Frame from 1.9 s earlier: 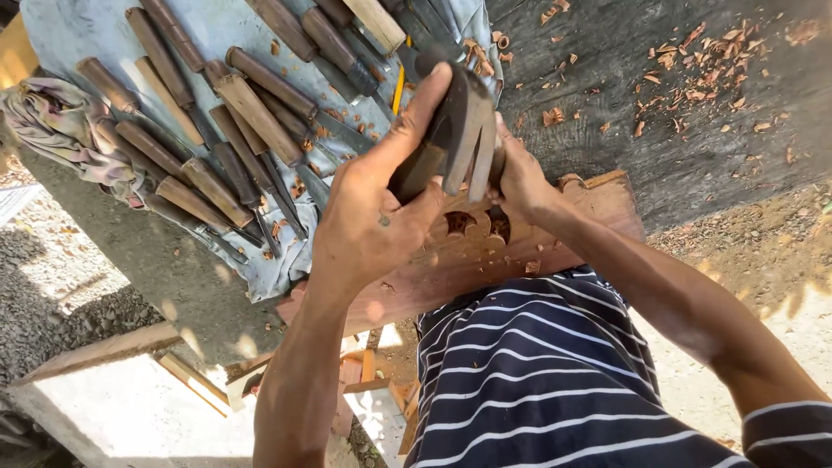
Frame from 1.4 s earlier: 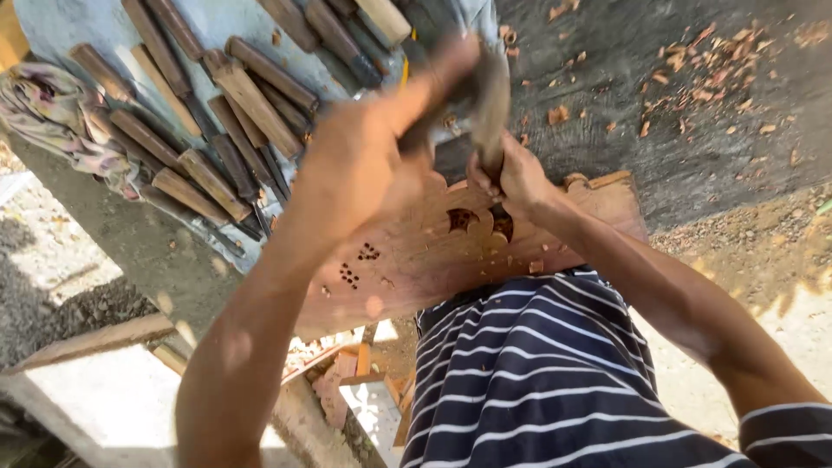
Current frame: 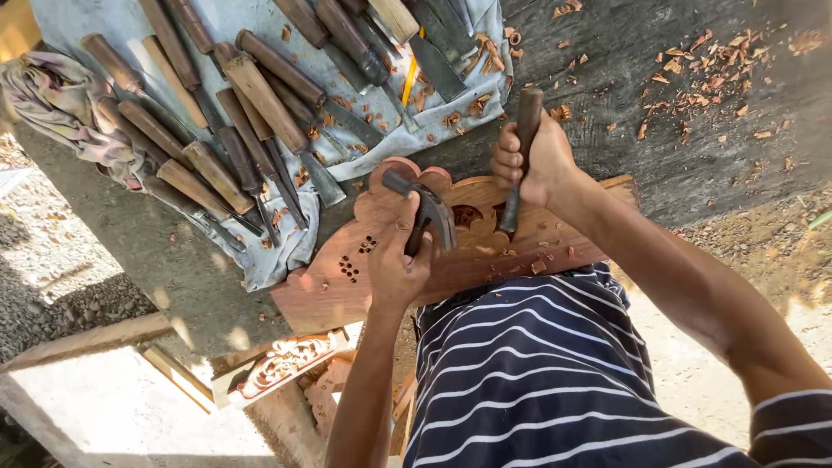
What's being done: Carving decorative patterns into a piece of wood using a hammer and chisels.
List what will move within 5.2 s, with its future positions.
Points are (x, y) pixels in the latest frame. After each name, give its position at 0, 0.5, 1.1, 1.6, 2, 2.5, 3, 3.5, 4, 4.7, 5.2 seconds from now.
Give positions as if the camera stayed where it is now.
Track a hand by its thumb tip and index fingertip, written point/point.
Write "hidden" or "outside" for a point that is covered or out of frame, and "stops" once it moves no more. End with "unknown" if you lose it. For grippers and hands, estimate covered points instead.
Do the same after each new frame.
claw hammer: (421, 218) (421, 216) (350, 248) (393, 285) (361, 339) (469, 332) (452, 350) (388, 380) (386, 293) (382, 362) (412, 377)
dark-handled gouge chisel: (520, 162) (549, 186) (505, 264) (523, 258) (544, 261) (543, 266) (537, 255) (532, 260) (517, 263) (521, 273) (523, 278)
left hand: (426, 237)/(412, 194) (423, 236)/(412, 191) (398, 273)/(349, 200) (437, 301)/(411, 275) (428, 337)/(407, 320) (489, 331)/(465, 326) (484, 328)/(483, 313) (453, 321)/(436, 312) (417, 311)/(408, 319) (435, 335)/(418, 342) (425, 340)/(415, 347)
right hand: (534, 102)/(524, 148) (546, 205)/(528, 205) (471, 288)/(464, 300) (508, 258)/(491, 278) (542, 251)/(529, 275) (540, 256)/(529, 276) (528, 249)/(521, 271) (526, 249)/(520, 272) (502, 277)/(500, 281) (511, 269)/(510, 291) (512, 279)/(515, 293)

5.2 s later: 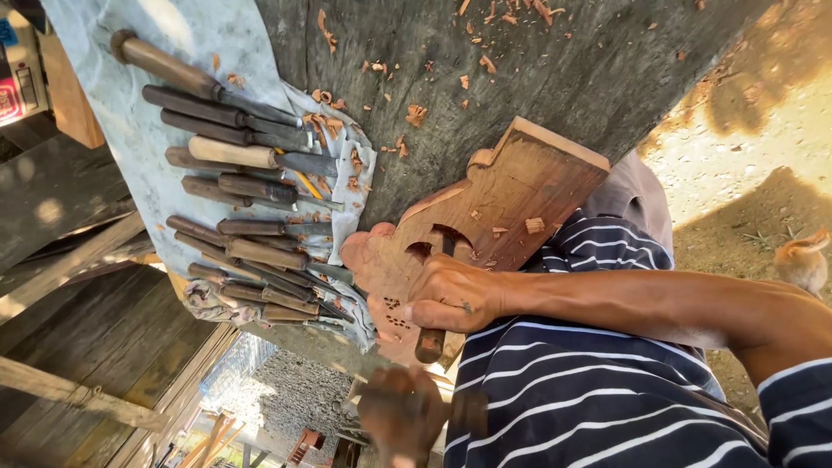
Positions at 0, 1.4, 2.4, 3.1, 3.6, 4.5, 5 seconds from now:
claw hammer: (413, 409) (387, 321) (416, 322) (410, 423) outside (485, 411) (441, 437)
dark-handled gouge chisel: (438, 296) (372, 246) (524, 297) (434, 323) (440, 343) (444, 328) (451, 346)
left hand: (420, 370)/(408, 382) (410, 331)/(405, 334) (427, 334)/(416, 341) (437, 411)/(431, 418) (495, 451)/(469, 458) (495, 410)/(473, 412) (464, 424)/(462, 435)
right hand: (411, 313)/(446, 310) (362, 229)/(392, 269) (502, 307)/(466, 242) (402, 379)/(452, 371) (405, 362)/(459, 359) (410, 346)/(461, 337) (429, 392)/(475, 376)

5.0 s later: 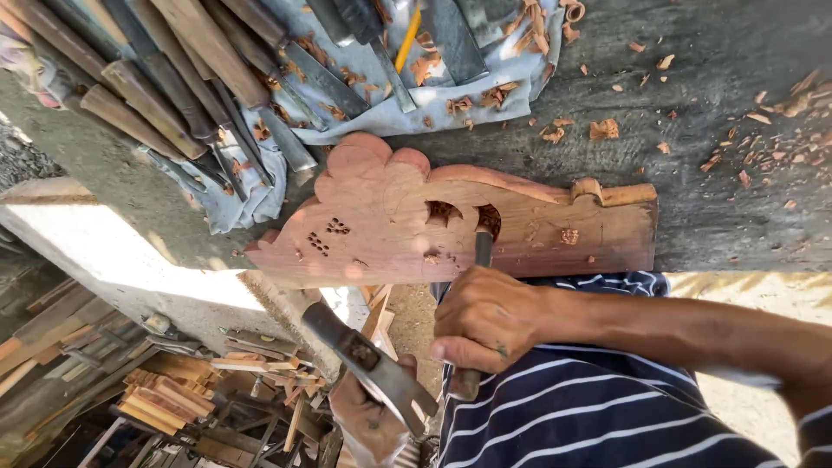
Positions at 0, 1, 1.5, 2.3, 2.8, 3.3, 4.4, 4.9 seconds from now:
claw hammer: (373, 373) (439, 382) (385, 384) (433, 398) (441, 386) (390, 380) (445, 397) (448, 390)
dark-handled gouge chisel: (473, 312) (465, 296) (488, 330) (467, 302) (470, 300) (496, 301) (502, 313) (486, 309)
left hand: (413, 372)/(397, 377) (432, 369)/(410, 368) (433, 372)/(406, 370) (435, 387)/(415, 389) (457, 385)/(431, 374) (430, 387)/(410, 375) (453, 382)/(428, 379) (460, 370)/(438, 366)
right hand: (440, 353)/(480, 348) (425, 317)/(472, 315) (468, 375)/(498, 352) (421, 328)/(469, 338) (428, 326)/(471, 324) (465, 326)/(491, 323) (466, 331)/(496, 335) (458, 312)/(486, 318)

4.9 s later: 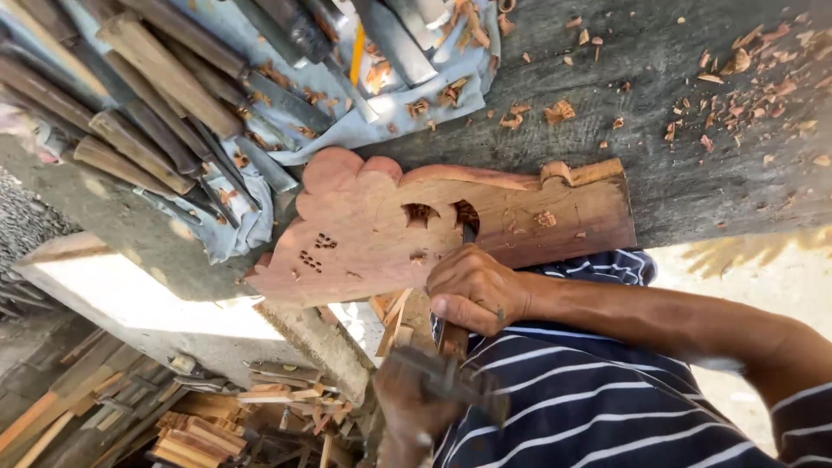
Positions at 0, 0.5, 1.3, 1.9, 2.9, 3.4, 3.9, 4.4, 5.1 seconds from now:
claw hammer: (442, 386) (363, 335) (336, 292) (338, 298) (333, 324) (333, 324) (333, 324) (350, 300) (356, 395)
dark-handled gouge chisel: (459, 296) (453, 270) (508, 285) (573, 235) (767, 284) (553, 271) (273, 227) stops
wide chisel with thick light-brown handle: (202, 101) (202, 101) (202, 101) (202, 101) (202, 101) (202, 101) (202, 101) (232, 148) (363, 315)
left hand: (452, 366)/(432, 364) (388, 345)/(383, 351) (358, 296)/(342, 297) (362, 300)/(343, 303) (591, 363)/(595, 313) (533, 380)/(528, 367) (352, 319)/(350, 310) (375, 302)/(353, 290) (381, 393)/(374, 386)
right hand: (436, 303)/(465, 309) (400, 321)/(432, 312) (495, 296)/(513, 254) (552, 250)/(575, 189) (704, 271)/(721, 233) (532, 240)/(539, 179) (261, 124)/(215, 73) (258, 168)/(245, 126) (389, 337)/(403, 310)

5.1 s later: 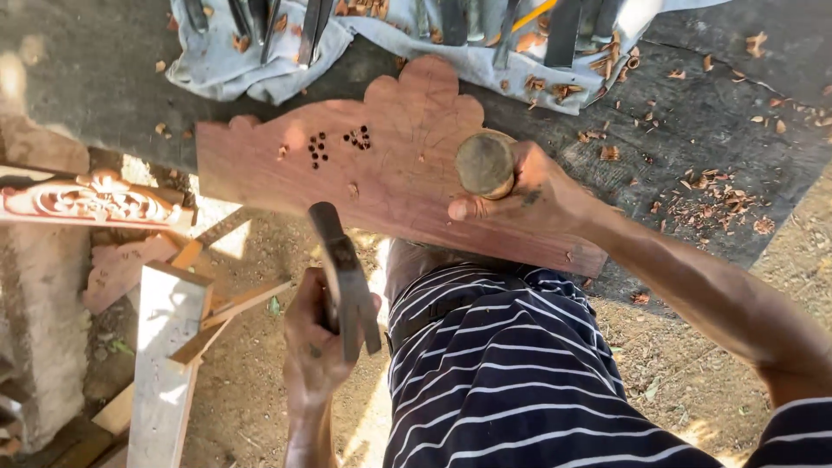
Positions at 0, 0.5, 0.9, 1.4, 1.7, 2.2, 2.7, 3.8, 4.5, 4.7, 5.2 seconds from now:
claw hammer: (341, 289) (360, 328) (441, 231) (456, 249) (427, 207) (475, 256) (438, 230) (400, 191) (451, 231) (495, 241) (384, 199)
wide chisel with thick light-brown handle: (486, 166) (489, 170) hidden hidden hidden hidden hidden (568, 184) (578, 204) (581, 210) (587, 224)
left hand: (365, 303)/(349, 296) (398, 346)/(365, 318) (421, 240)/(417, 234) (440, 261)/(439, 225) (434, 249)/(422, 212) (429, 272)/(436, 237) (435, 243)/(426, 216) (405, 201)/(389, 198) (454, 225)/(449, 206) (462, 254)/(478, 200) (392, 214)/(375, 210)
right hand: (460, 219)/(484, 201) (457, 222)/(469, 203) (489, 224)/(504, 165) (491, 234)/(493, 182) (495, 215)/(499, 199) (485, 216)/(485, 183) (498, 214)/(505, 164) (504, 196)/(518, 200) (491, 231)/(484, 193) (494, 220)/(486, 188) (543, 215)/(542, 205)

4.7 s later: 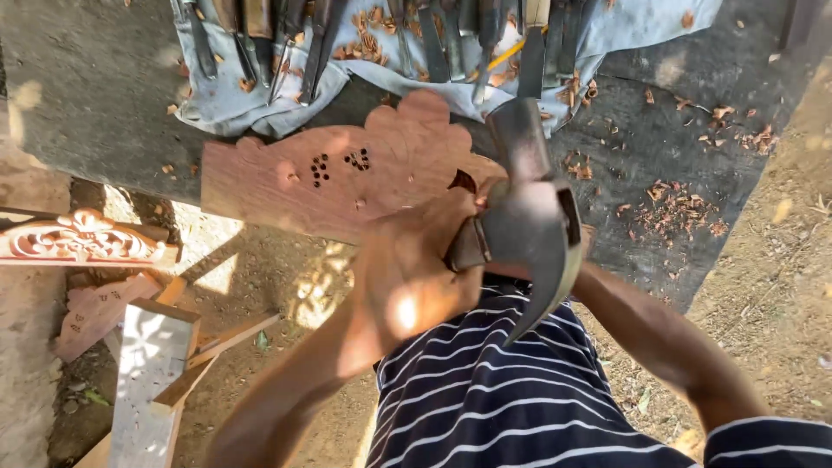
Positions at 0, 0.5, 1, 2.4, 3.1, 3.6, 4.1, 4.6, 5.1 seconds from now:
claw hammer: (487, 234) (380, 220) (378, 223) (392, 224) (406, 210) (398, 208) (380, 205) (406, 113) (467, 169)
dark-handled gouge chisel: (452, 39) (452, 39) (452, 39) (452, 39) (452, 39) (546, 70) (537, 205) hidden hidden
wide chisel with thick light-brown handle: (559, 221) (566, 233) (616, 135) outside outside stops
left hand: (459, 252)/(470, 203) (388, 234)/(372, 231) (388, 232)/(370, 235) (397, 236)/(380, 225) (401, 226)/(385, 214) (398, 223)/(380, 210) (380, 219)/(374, 206) (390, 125)/(411, 95) (470, 169)/(498, 171)
right hand: (483, 233)/(474, 205) (527, 223)/(525, 215) (555, 139)/(567, 142) outside (455, 55)/(475, 32) (520, 94)/(533, 97) (523, 210)/(534, 219) (478, 201)/(487, 211) (467, 223)/(475, 232)

